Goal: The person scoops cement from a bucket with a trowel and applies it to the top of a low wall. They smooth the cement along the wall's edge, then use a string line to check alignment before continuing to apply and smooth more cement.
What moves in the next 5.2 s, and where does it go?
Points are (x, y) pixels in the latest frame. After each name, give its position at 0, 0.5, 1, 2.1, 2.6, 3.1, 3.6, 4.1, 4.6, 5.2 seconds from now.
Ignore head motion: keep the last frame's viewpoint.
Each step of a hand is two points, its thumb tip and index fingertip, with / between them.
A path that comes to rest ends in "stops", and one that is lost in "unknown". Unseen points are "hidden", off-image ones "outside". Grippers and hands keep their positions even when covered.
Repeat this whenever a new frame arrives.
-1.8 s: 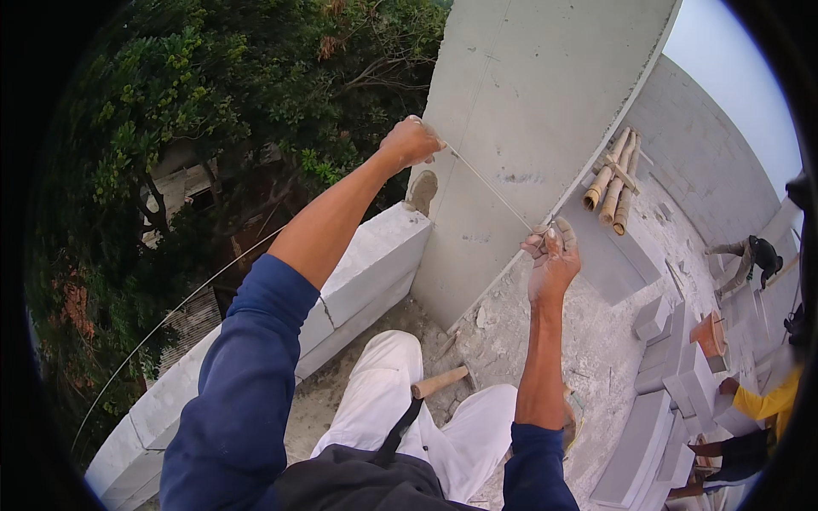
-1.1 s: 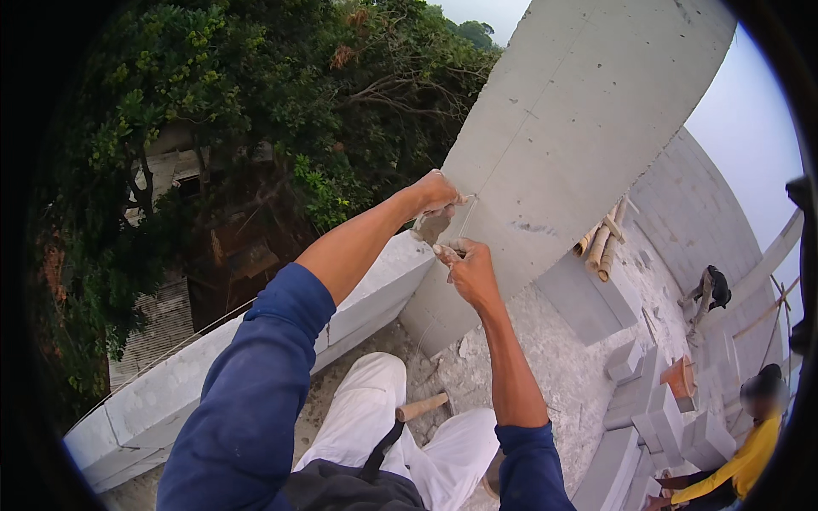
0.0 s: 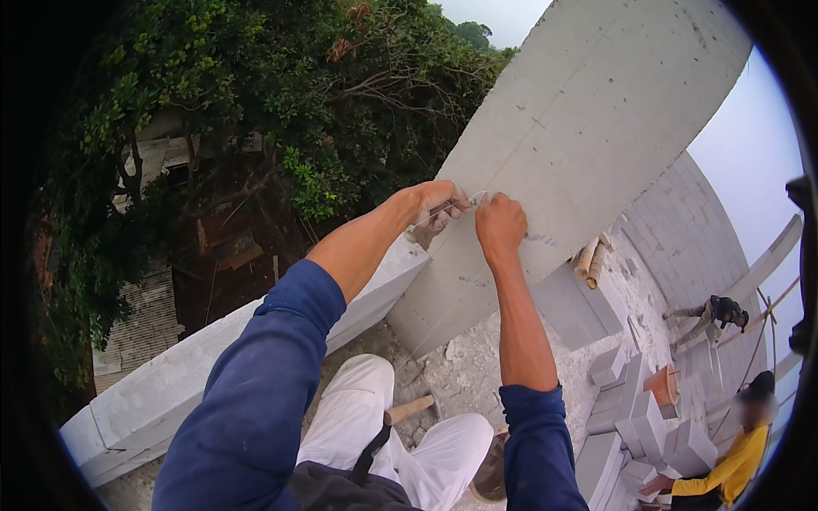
white string line: (474, 201) (480, 214) (477, 226) (485, 218) (465, 216) (490, 212) (484, 226) stops
left hand: (464, 204)/(466, 209) (470, 198)/(463, 202) (464, 201)/(465, 210) (463, 207)/(457, 215) (462, 201)/(459, 208) (467, 203)/(462, 209) (452, 203)/(443, 201) (458, 198)/(451, 191) (459, 204)/(454, 205) (456, 203)/(446, 201)
right hand: (487, 200)/(495, 207) (485, 229)/(491, 236) (481, 250)/(484, 262) (495, 230)/(489, 230) (466, 239)/(467, 235) (501, 217)/(501, 223) (495, 246)/(491, 245) (505, 253)/(508, 257) (503, 262)/(506, 265) (511, 265)/(515, 266)

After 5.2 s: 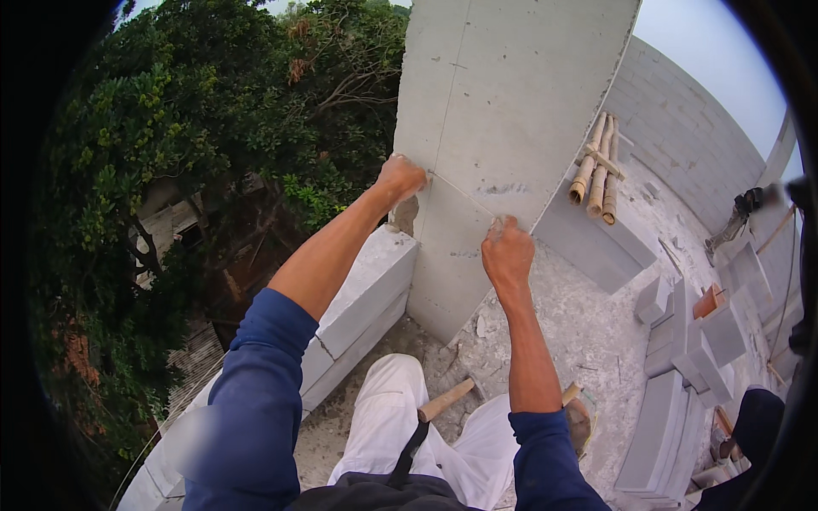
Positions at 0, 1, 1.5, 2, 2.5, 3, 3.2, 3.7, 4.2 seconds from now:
white string line: (464, 195) (471, 203) (468, 203) (473, 206) (474, 208) (475, 211) (488, 223) (471, 203) (469, 206)
left hand: (425, 179)/(415, 182) (425, 173)/(419, 175) (418, 179)/(417, 185) (427, 173)/(432, 174) (420, 174)/(426, 177) (419, 171)/(418, 175) (446, 191)/(450, 178) (527, 252)/(548, 241) (544, 222)/(551, 209)
right hand: (496, 226)/(502, 226) (507, 237)/(511, 237) (506, 243)/(512, 239) (516, 244)/(522, 248) (519, 249)/(524, 248) (517, 250)/(517, 253) (523, 249)/(525, 255) (551, 222)/(548, 229) (546, 214)/(542, 217)

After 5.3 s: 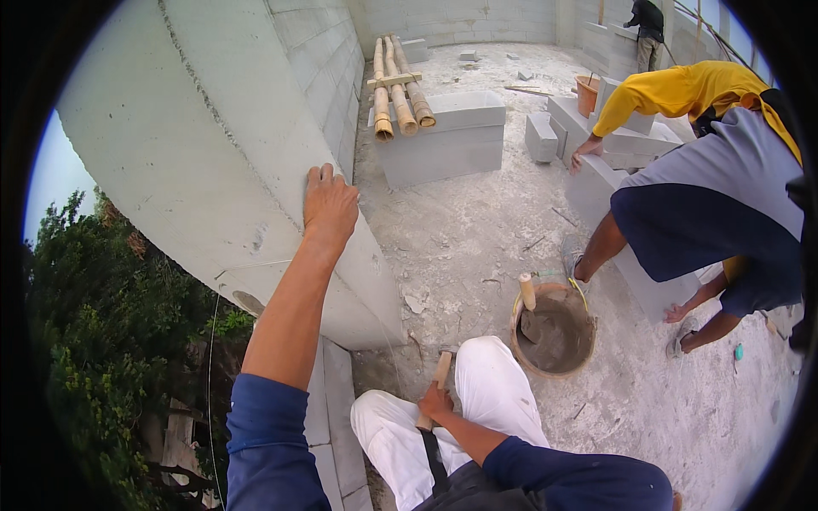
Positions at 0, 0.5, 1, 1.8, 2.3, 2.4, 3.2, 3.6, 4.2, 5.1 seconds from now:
white string line: (274, 263) (270, 263) (269, 263) (265, 264) (260, 264) (254, 265) (288, 258) (288, 258) (288, 258) hidden
wooden-handled hammer: (437, 383) (428, 364) (423, 268) (374, 272) (407, 280) (418, 300) (435, 380) stops
wooden-handled trowel: (529, 301) (529, 301) (529, 301) (529, 301) (529, 301) (529, 301) (537, 302) (541, 302) (564, 334) (748, 81)
left hand: (348, 199)/(342, 204) (348, 196)/(344, 201) (349, 196)/(341, 201) (345, 196)/(340, 199) (342, 198)/(338, 199) (347, 206)/(346, 203) (380, 417)/(378, 414) (410, 380)/(410, 376) (530, 310)/(523, 324) outside/(628, 66)
right hand: (422, 400)/(435, 387) (415, 374)/(428, 372) (406, 280)/(412, 280) (367, 275)/(369, 283) (398, 280)/(398, 286) (411, 300)/(413, 303) (487, 290)/(486, 270) (544, 280)/(548, 275) (584, 339)/(586, 335) (787, 165)/(764, 135)

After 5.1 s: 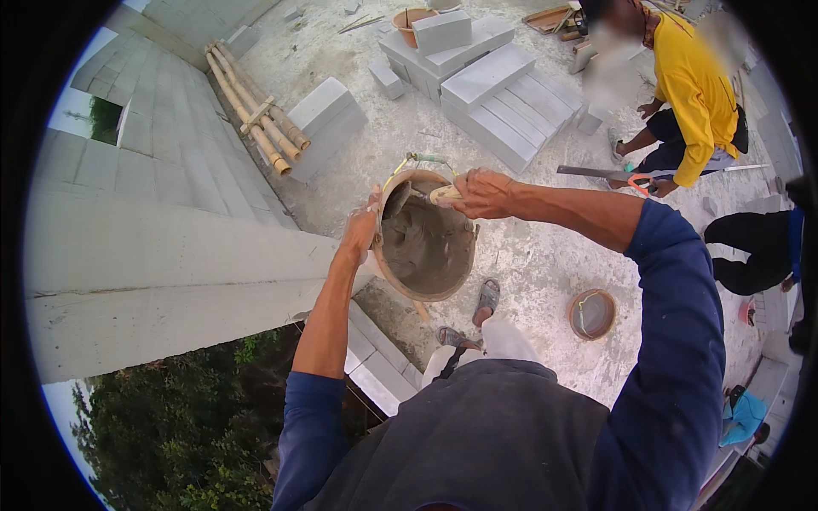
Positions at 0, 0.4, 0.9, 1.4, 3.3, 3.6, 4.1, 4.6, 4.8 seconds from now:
mortar bucket with yellow handle: (424, 236) (486, 203) (541, 197) (559, 214) (630, 252) (630, 245) (599, 245) (606, 225) (605, 223)
wooden-handled trowel: (432, 197) (515, 215) (590, 218) (560, 282) (607, 291) (609, 274) (597, 288) (584, 281) (599, 264)
left hand: (376, 186)/(388, 203) (470, 155)/(449, 167) (540, 160)/(525, 159) (572, 183)/(556, 180) (627, 214)/(612, 202) (623, 210)/(610, 199) (587, 197)/(587, 190) (589, 191)/(582, 186) (577, 184)/(571, 176)
right hand: (467, 204)/(453, 196) (535, 234)/(536, 222) (600, 237)/(605, 229) (576, 300)/(578, 297) (589, 317)/(581, 316) (587, 306)/(575, 296) (572, 318)/(576, 317) (570, 306)/(565, 312) (573, 272)/(561, 275)

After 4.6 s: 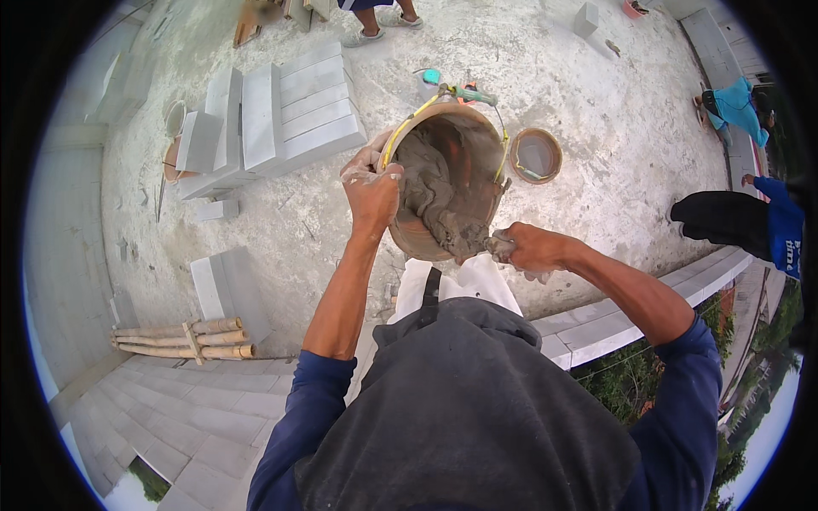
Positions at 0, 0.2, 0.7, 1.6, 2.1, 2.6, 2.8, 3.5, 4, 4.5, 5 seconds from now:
mortar bucket with yellow handle: (444, 183) (437, 183) (433, 174) (422, 177) (411, 162) (424, 167) (429, 170) (423, 160) (459, 143) (514, 134) (501, 103)
wooden-handled trowel: (483, 241) (464, 252) (485, 240) (477, 218) (450, 123) (437, 128) (460, 172) (434, 179) (464, 178) (527, 163) (518, 122)
left hand: (399, 165)/(389, 172) (384, 172)/(372, 177) (381, 160)/(368, 163) (378, 179)/(368, 184) (362, 178)/(359, 160) (368, 170)/(368, 159) (366, 169)/(361, 177) (357, 138)/(341, 141) (402, 108)/(382, 124) (461, 113)/(452, 109) (468, 89)/(469, 72)
right hand: (498, 257)/(501, 259) (466, 248)/(461, 258) (505, 257)/(501, 260) (493, 242)/(499, 224) (491, 147)/(470, 131) (478, 163)/(469, 151) (488, 206)/(488, 200) (469, 213)/(470, 210) (492, 209)/(494, 202) (546, 198)/(544, 192) (521, 136)/(523, 138)

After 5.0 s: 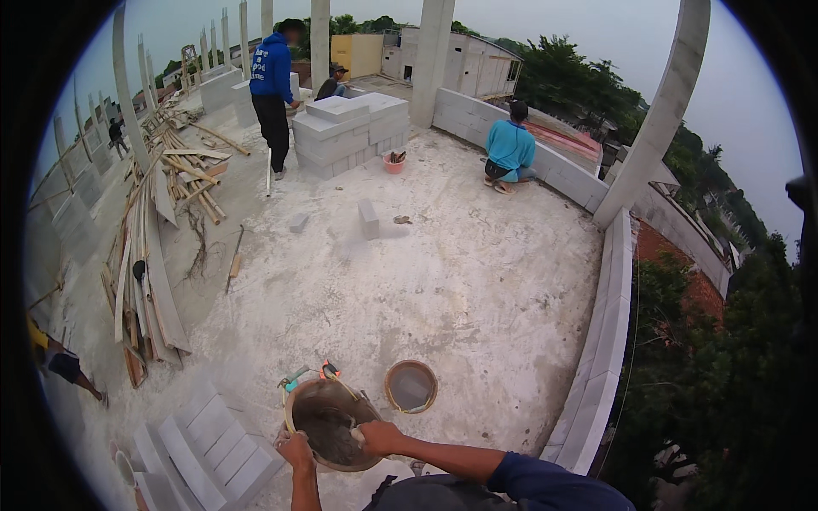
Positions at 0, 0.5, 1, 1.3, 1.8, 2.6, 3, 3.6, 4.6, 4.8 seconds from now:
mortar bucket with yellow handle: (332, 424) (328, 407) (327, 442) (331, 472) (317, 440) (359, 395) (417, 375) (479, 310) (553, 249) (546, 239)
wooden-handled trowel: (353, 432) (337, 410) (356, 432) (351, 461) (350, 441) (385, 373) (441, 356) (503, 306) (560, 252) (554, 244)
small plastic water scoop: (410, 388) (410, 388) (410, 388) (410, 388) (414, 390) (541, 380) (604, 406) (637, 406) (648, 311) (641, 297)
left hand: (303, 435)/(296, 417) (303, 423)/(301, 422) (312, 469)/(310, 466) (324, 496)/(321, 495) (315, 458)/(313, 457) (353, 411)/(351, 408) (411, 387)/(407, 385) (471, 317)/(469, 320) (555, 258)/(554, 257) (545, 240)/(546, 240)
right hand: (361, 441)/(366, 437) (346, 425)/(349, 419) (412, 400)/(417, 397) (405, 388)/(402, 385) (420, 399)/(420, 400) (538, 389)/(538, 385) (599, 414)/(601, 410) (636, 407)/(637, 410) (649, 313)/(649, 315) (643, 300)/(642, 301)

